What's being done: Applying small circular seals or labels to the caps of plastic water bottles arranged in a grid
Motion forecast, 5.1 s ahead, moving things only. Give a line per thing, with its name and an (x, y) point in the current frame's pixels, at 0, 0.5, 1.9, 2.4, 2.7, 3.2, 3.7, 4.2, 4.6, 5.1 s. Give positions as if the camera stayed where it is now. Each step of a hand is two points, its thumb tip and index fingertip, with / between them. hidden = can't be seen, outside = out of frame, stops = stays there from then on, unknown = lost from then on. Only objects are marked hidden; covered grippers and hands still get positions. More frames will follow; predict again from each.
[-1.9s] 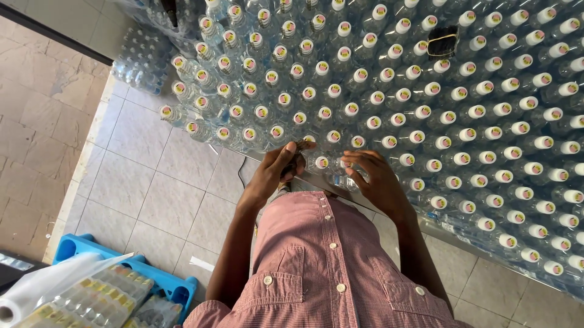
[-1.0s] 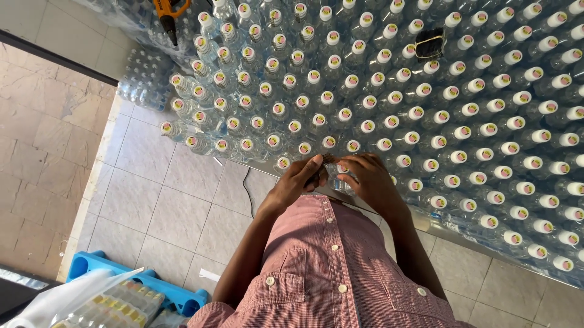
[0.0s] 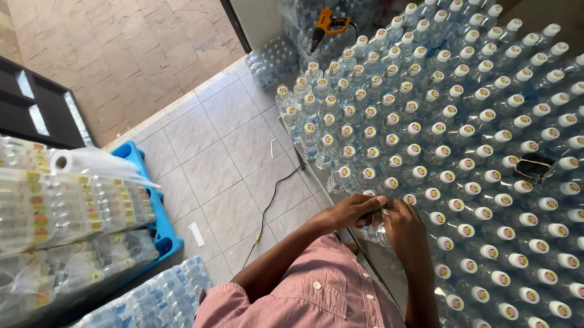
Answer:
bundle of clear printed shrink seals: (372, 217) (389, 181) (396, 159) (386, 149) (390, 149) (391, 146) (399, 155) (393, 149) (374, 125) (378, 130)
clear shrink seal: hidden hidden (417, 176) (433, 151) (432, 156) (425, 167) (429, 157) hidden hidden hidden
clear shrink seal: hidden hidden hidden hidden hidden hidden hidden (415, 152) (426, 128) (422, 137)
left hand: (383, 198)/(376, 221) (412, 167)/(400, 191) (403, 150)/(396, 168) (387, 136)/(397, 151) (392, 136)/(401, 151) (394, 134)/(402, 150) (401, 143)/(408, 158) (402, 138)/(411, 153) (380, 111)/(392, 121) (385, 115)/(396, 126)
right hand: (384, 217)/(384, 212) (379, 224)/(393, 201) (413, 179)/(427, 170) (436, 154)/(436, 145) (434, 159)/(434, 150) (423, 176)/(425, 173) (434, 163)/(437, 156) (416, 153)/(429, 145) (425, 128)/(430, 122) (427, 134)/(421, 127)

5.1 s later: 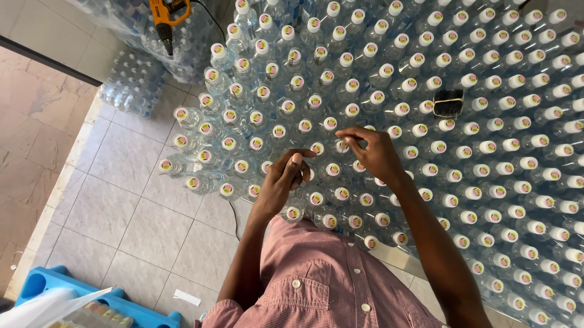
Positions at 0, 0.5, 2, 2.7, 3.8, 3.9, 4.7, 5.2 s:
bundle of clear printed shrink seals: (298, 174) (303, 178) (331, 207) (326, 203) (300, 176) (301, 173) (299, 177) (297, 178)
left hand: (296, 156)/(314, 155) (300, 160)/(323, 163) (338, 194)/(354, 190) (333, 189)/(348, 194) (293, 162)/(299, 182) (294, 164)/(309, 180) (291, 164)/(305, 187) (288, 166)/(303, 188)
right hand: (346, 138)/(336, 134) (344, 157)/(343, 143) (347, 189)/(347, 179) (344, 190)/(343, 175) (331, 128)/(328, 118) (331, 133)/(329, 118) (330, 132)/(323, 118) (329, 135)/(318, 118)

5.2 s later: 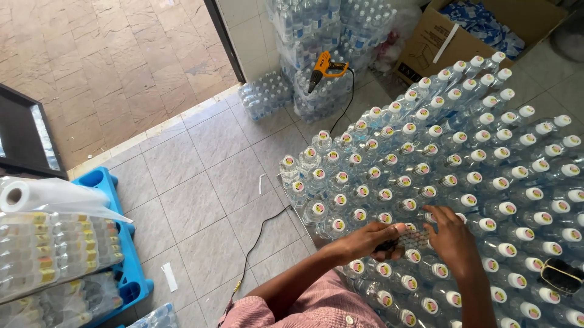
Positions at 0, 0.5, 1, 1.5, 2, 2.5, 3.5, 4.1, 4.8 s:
bundle of clear printed shrink seals: (400, 241) (400, 255) (405, 268) (410, 256) (411, 253) (408, 247) (396, 233) (396, 233) (398, 238)
clear shrink seal: hidden hidden hidden (439, 267) (443, 266) (451, 260) (471, 209) (461, 219) (459, 218)
left hand: (401, 226)/(399, 252) (412, 240)/(415, 264) (424, 255)/(414, 282) (427, 270)/(429, 267) (431, 260)/(433, 260) (431, 256)/(435, 252) (415, 236)/(417, 233) (411, 236)/(413, 233) (411, 237)/(427, 230)
right hand: (426, 228)/(424, 208) (423, 256)/(428, 233) (426, 268)/(430, 251) (437, 276)/(444, 259) (444, 271)/(462, 261) (449, 261)/(462, 258) (472, 218)/(470, 206) (459, 226)/(463, 216) (460, 231)/(466, 209)

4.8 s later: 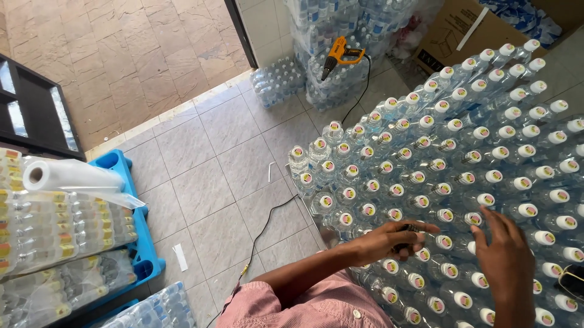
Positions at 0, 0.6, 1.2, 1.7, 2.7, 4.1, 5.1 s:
bundle of clear printed shrink seals: (407, 236) (416, 275) (414, 279) (410, 261) (421, 258) (427, 278) (432, 275)
clear shrink seal: hidden hidden hidden (460, 264) (489, 248) hidden hidden
clear shrink seal: hidden hidden hidden hidden hidden (536, 270) (516, 266)
left hand: (422, 236)/(438, 230) (439, 270)/(434, 292) (433, 276)/(452, 281) (430, 250)/(443, 251) (433, 245)/(449, 248) (446, 270)/(460, 273) (450, 266)/(463, 270)
right hand: (474, 231)/(482, 209) (431, 281)/(438, 259) (435, 280)/(444, 269) (473, 277)/(471, 268) (486, 258)/(490, 255) (535, 274)/(543, 264) (502, 271)/(510, 255)

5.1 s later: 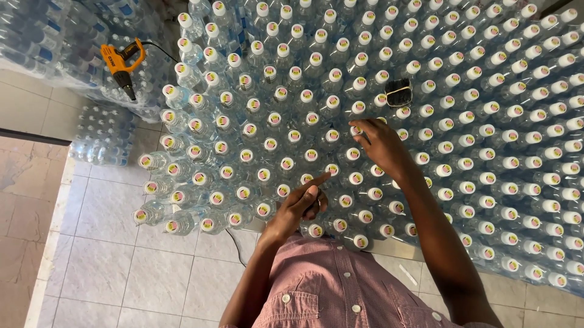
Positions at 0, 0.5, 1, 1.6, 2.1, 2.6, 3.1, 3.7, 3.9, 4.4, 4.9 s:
bundle of clear printed shrink seals: (313, 204) (315, 205) (318, 203) (316, 204) (329, 203) (341, 215) (324, 205) (328, 201) (325, 202) (326, 202) (332, 205)
clear shrink seal: hidden hidden hidden hidden hidden hidden (357, 139) (354, 155) (356, 155) (356, 154) (363, 156)
left hand: (314, 187)/(329, 174) (316, 189)/(333, 176) (319, 187)/(334, 174) (317, 188)/(332, 175) (328, 186)/(337, 166) (348, 197)/(361, 187) (325, 188)/(338, 176) (326, 184)/(344, 175) (324, 185)/(342, 177) (327, 186)/(345, 180) (335, 186)/(354, 187)
right hand: (357, 140)/(350, 124) (356, 140)/(350, 121) (358, 143)/(356, 125) (361, 140)/(350, 123) (350, 193)/(348, 166) (350, 203)/(346, 185) (361, 142)/(354, 133) (354, 162)/(356, 157) (355, 164)/(358, 160) (356, 163)/(359, 158) (358, 189)/(361, 175)

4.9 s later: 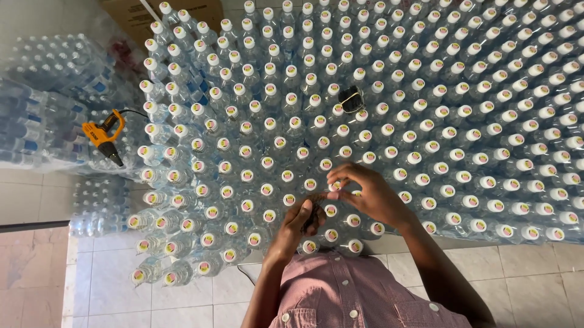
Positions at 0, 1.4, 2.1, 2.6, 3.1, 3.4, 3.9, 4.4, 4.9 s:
bundle of clear printed shrink seals: (311, 217) (294, 215) (326, 223) (338, 228) (325, 225) (321, 224) (313, 221) (318, 224) (320, 232)
clear shrink seal: hidden hidden hidden hidden (360, 182) (359, 168) (352, 167) (353, 173) (352, 174)
left hand: (308, 199)/(328, 195) (293, 199)/(310, 190) (325, 209)/(323, 186) (341, 211)/(352, 202) (326, 205)/(340, 196) (320, 207)/(335, 196) (312, 204)/(326, 192) (317, 208)/(331, 197) (320, 214)/(334, 200)
right hand: (330, 196)/(329, 183) (339, 191)/(337, 188) (336, 218)/(332, 192) (343, 220)/(340, 204) (359, 187)/(360, 176) (360, 170)/(362, 163) (357, 167)/(348, 160) (353, 182)/(352, 160) (352, 183)/(347, 164)

